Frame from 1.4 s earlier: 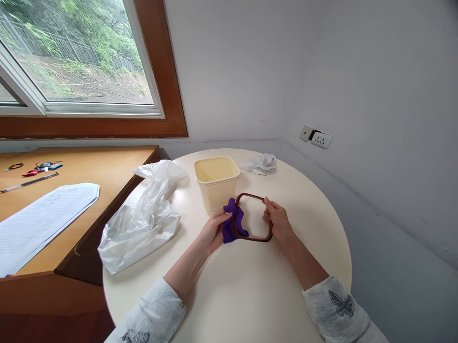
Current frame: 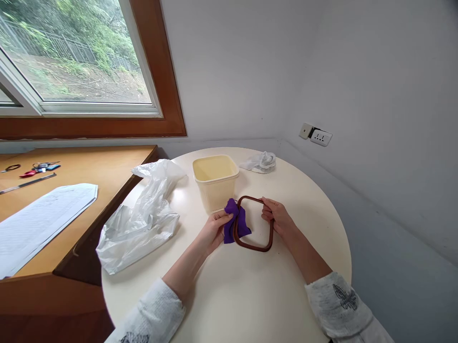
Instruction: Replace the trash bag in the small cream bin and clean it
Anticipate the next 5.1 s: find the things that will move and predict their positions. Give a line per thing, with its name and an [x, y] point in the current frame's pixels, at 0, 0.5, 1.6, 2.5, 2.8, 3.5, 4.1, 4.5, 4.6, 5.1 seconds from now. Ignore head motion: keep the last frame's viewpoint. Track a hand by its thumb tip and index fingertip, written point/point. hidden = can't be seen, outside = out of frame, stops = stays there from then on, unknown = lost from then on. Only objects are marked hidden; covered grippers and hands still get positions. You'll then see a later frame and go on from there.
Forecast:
brown plastic bin rim ring: [254, 224] [259, 211] [282, 190] [288, 196] stops
purple cleaning cloth: [235, 221] [239, 220] [243, 225] [239, 222] [237, 221] [257, 220] [263, 222] [264, 225] [264, 226] [294, 257]
large white plastic trash bag: [141, 217] [141, 217] [141, 217] [141, 217] [141, 217] [141, 217] [141, 217] [141, 217] [136, 216] [177, 239]
left hand: [235, 215]/[240, 210] [237, 218]/[242, 213] [233, 211]/[240, 210] [232, 211]/[235, 200] [236, 216]/[232, 197] [239, 223]/[242, 213] [232, 236]/[233, 236] [175, 244]/[162, 215] [173, 245]/[164, 221] [211, 237]/[212, 224]
right hand: [262, 198]/[262, 204] [274, 193]/[276, 201] [280, 193]/[275, 191] [265, 200]/[261, 199] [254, 202]/[245, 222] [259, 203]/[255, 205] [268, 206]/[268, 195] [263, 207]/[262, 197] [261, 207]/[258, 199] [211, 275]/[216, 219]

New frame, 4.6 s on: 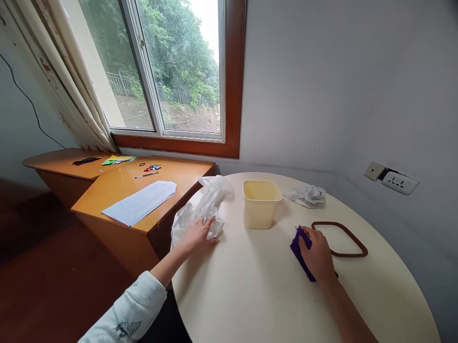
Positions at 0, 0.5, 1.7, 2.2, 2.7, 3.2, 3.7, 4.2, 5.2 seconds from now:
purple cleaning cloth: [301, 252] [313, 257] stops
large white plastic trash bag: [200, 210] [223, 237] [241, 240] [252, 252] [249, 247] [246, 242] [255, 235] [289, 170] [276, 178]
left hand: [221, 240]/[217, 219] [252, 243]/[253, 235] [222, 241]/[224, 243] [235, 252]/[242, 253] [216, 238]/[221, 244] [207, 232]/[213, 234] [202, 232]/[211, 232] [232, 196]/[224, 176] [259, 208]/[256, 195]
right hand: [301, 237]/[300, 228] [245, 277]/[257, 231] [301, 235]/[296, 228] [261, 259]/[252, 241] [273, 251]/[269, 254] [279, 251]/[271, 248] unknown

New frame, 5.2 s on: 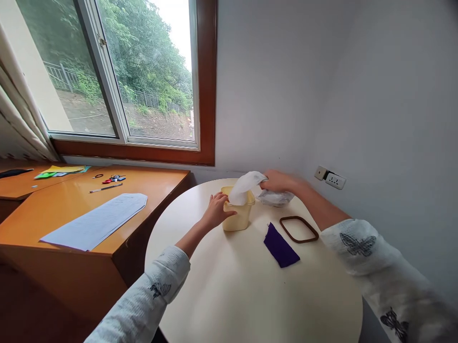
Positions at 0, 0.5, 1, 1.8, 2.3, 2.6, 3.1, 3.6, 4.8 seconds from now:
large white plastic trash bag: [249, 184] [256, 189] [254, 190] [251, 190] [250, 179] [256, 193] [248, 201] [245, 193] [249, 213]
small cream bin: [238, 211] [245, 223] [248, 233] stops
left hand: [237, 212]/[233, 201] [239, 220]/[237, 218] [253, 215]/[248, 195] [244, 178]/[246, 178] [227, 184]/[221, 181] [228, 191]/[231, 191] [241, 186]/[238, 186] unknown
right hand: [264, 188]/[265, 189] [260, 196]/[257, 193] unknown

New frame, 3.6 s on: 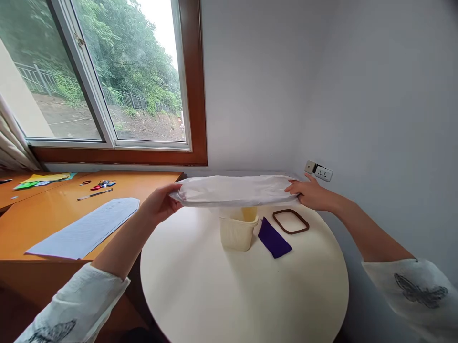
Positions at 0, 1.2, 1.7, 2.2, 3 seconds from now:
large white plastic trash bag: [236, 191] [240, 209] [233, 217] [238, 225] [241, 225]
right hand: [304, 201]/[301, 205] [254, 178]/[257, 170] [245, 186]/[239, 188] [251, 200]/[248, 206] [255, 226]/[255, 230]

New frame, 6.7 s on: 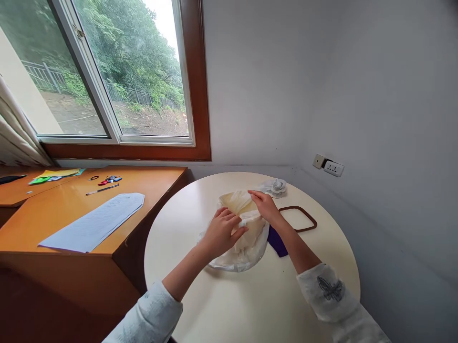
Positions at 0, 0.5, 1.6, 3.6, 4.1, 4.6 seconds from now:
large white plastic trash bag: [242, 232] [241, 231] [243, 233] [243, 244] stops
small cream bin: [242, 224] [245, 226] [248, 229] [247, 235] stops
left hand: [248, 228]/[241, 232] [251, 247]/[243, 249] [241, 248]/[240, 253] [246, 250]/[242, 252] [250, 254]/[244, 250] [247, 254]/[240, 251]
right hand: [251, 194]/[247, 191] [244, 193]/[240, 192] [252, 197]/[246, 198] [230, 232]/[230, 226] unknown

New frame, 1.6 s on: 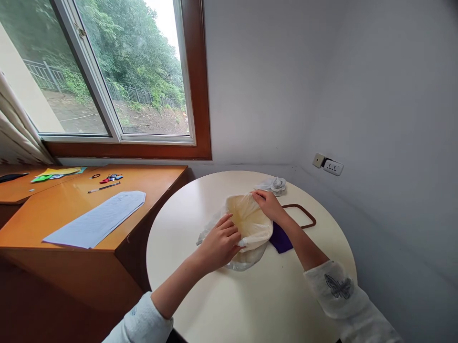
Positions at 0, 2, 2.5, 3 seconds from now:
large white plastic trash bag: [243, 229] [243, 239] stops
left hand: [241, 243]/[240, 248] [246, 245]/[242, 247] stops
right hand: [252, 194]/[247, 195] [230, 229]/[230, 223] unknown

